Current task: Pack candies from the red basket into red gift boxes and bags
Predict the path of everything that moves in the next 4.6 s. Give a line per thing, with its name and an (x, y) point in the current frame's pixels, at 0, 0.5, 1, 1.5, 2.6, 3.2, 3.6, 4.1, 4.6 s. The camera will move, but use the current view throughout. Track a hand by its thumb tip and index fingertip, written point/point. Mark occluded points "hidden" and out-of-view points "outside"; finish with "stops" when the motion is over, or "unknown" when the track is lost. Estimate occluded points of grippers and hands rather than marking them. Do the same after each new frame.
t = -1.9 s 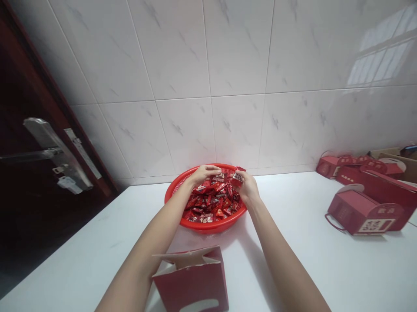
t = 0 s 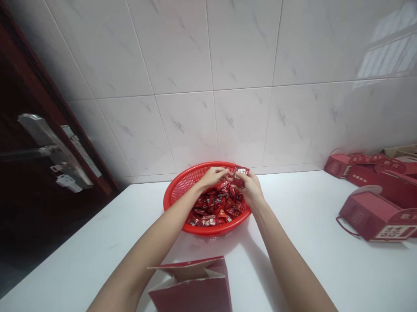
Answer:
left hand: (233, 169)/(231, 176) (221, 182)/(225, 186) (221, 190)/(218, 182) (221, 188)/(221, 188) (230, 173)/(227, 168) (231, 169)/(222, 174) (230, 168)/(220, 175) (215, 182)/(219, 178) (227, 212)/(229, 207)

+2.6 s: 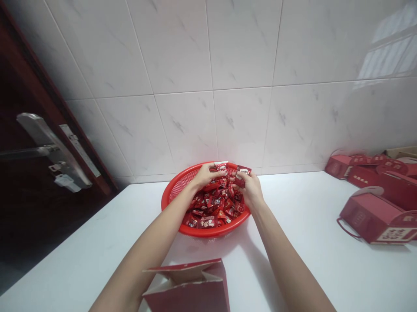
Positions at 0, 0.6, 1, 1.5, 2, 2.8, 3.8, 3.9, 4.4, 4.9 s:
left hand: (229, 173)/(227, 168) (230, 170)/(221, 174) (229, 168)/(220, 175) (214, 182)/(219, 178) (227, 212)/(228, 208) (232, 170)/(230, 176) (230, 212)/(237, 207) (229, 207)/(237, 207) (228, 187)/(229, 180) (227, 164)/(225, 174)
right hand: (237, 172)/(240, 171) (231, 176)/(235, 172) (230, 174)/(236, 172) (239, 172)/(241, 171) (238, 172)/(241, 170) (232, 171)/(231, 169) (237, 172)/(242, 171) stops

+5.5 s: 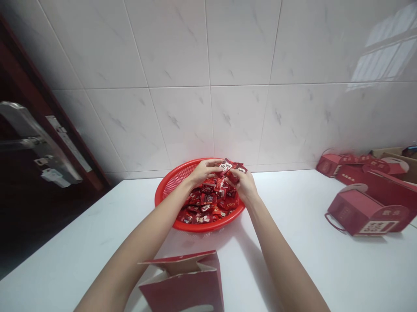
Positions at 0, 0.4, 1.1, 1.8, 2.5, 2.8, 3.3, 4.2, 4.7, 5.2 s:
handful of red wrapped candies: (234, 170) (231, 171) (239, 172) (240, 172) (242, 172) (241, 171) (238, 170) (202, 181) (199, 188) (215, 186)
right hand: (228, 169)/(231, 166) (230, 167)/(232, 166) (233, 168)/(235, 168) (234, 168)/(237, 167) (235, 167)/(239, 167) (235, 167)/(238, 167) (230, 168)/(234, 167) (187, 184)/(206, 185) (188, 189)/(201, 185) (199, 188)/(209, 180)

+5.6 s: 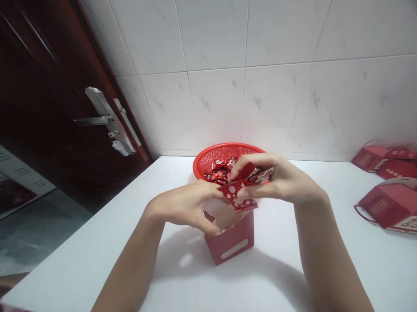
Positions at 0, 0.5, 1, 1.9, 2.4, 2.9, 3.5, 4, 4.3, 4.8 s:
red gift bag with window: (229, 232) (232, 236) (232, 237) (232, 237) (231, 234) (231, 232) (217, 205) (223, 212) (231, 205) (244, 206)
handful of red wrapped candies: (245, 185) (242, 206) (235, 204) (235, 207) (245, 189) (238, 218) hidden hidden hidden hidden
left hand: (219, 230)/(229, 218) (219, 243)/(231, 222) (219, 241)/(223, 224) (217, 234)/(230, 220) (215, 233)/(239, 214) (217, 229)/(238, 214) (203, 181)/(216, 180) (208, 180)/(220, 187) (214, 164)/(222, 169) (213, 155)/(217, 142)
right hand: (238, 197)/(234, 185) (239, 220)/(233, 221) (224, 225)/(230, 222) (227, 217)/(222, 221) (226, 200)/(226, 202) (237, 209)/(240, 217) (231, 190)/(226, 167) (231, 197)/(246, 188) (237, 174)/(248, 176) (259, 177)/(255, 174)

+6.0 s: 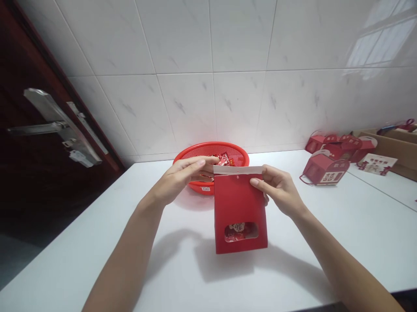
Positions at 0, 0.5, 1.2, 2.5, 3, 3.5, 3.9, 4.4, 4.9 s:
red gift bag with window: (240, 210) (243, 211) (239, 202) (240, 205) (241, 210) (262, 188) (339, 166) (301, 167) (312, 167)
left hand: (208, 159)/(221, 161) (218, 162)/(214, 179) (227, 181)/(229, 166) (231, 183)/(226, 194) (232, 187)/(229, 197) (259, 238)/(271, 236) (271, 278)/(280, 281) (267, 273)/(277, 279) (274, 281)/(276, 284)
right hand: (251, 179)/(248, 178) (255, 183)/(253, 184) (251, 180)/(254, 174) (251, 182)/(248, 181) (249, 187)/(245, 190) (274, 169)/(273, 174) (381, 156)/(379, 160) (311, 156)/(309, 156) (314, 160)/(327, 155)

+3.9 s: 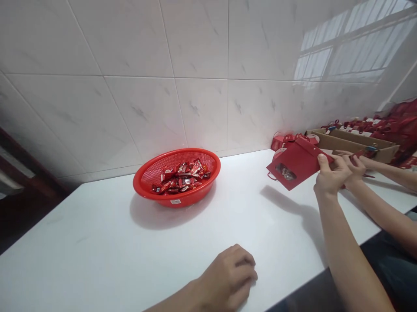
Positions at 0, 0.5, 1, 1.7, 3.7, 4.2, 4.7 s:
red gift bag with window: (295, 163) (267, 166) (276, 166) stops
left hand: (249, 285)/(258, 286) (245, 281)/(254, 285) (253, 287)/(255, 289) (238, 285)/(239, 285) unknown
right hand: (320, 151)/(320, 155) (274, 156)/(273, 156) (277, 159)/(286, 153) (242, 181)/(245, 166) unknown

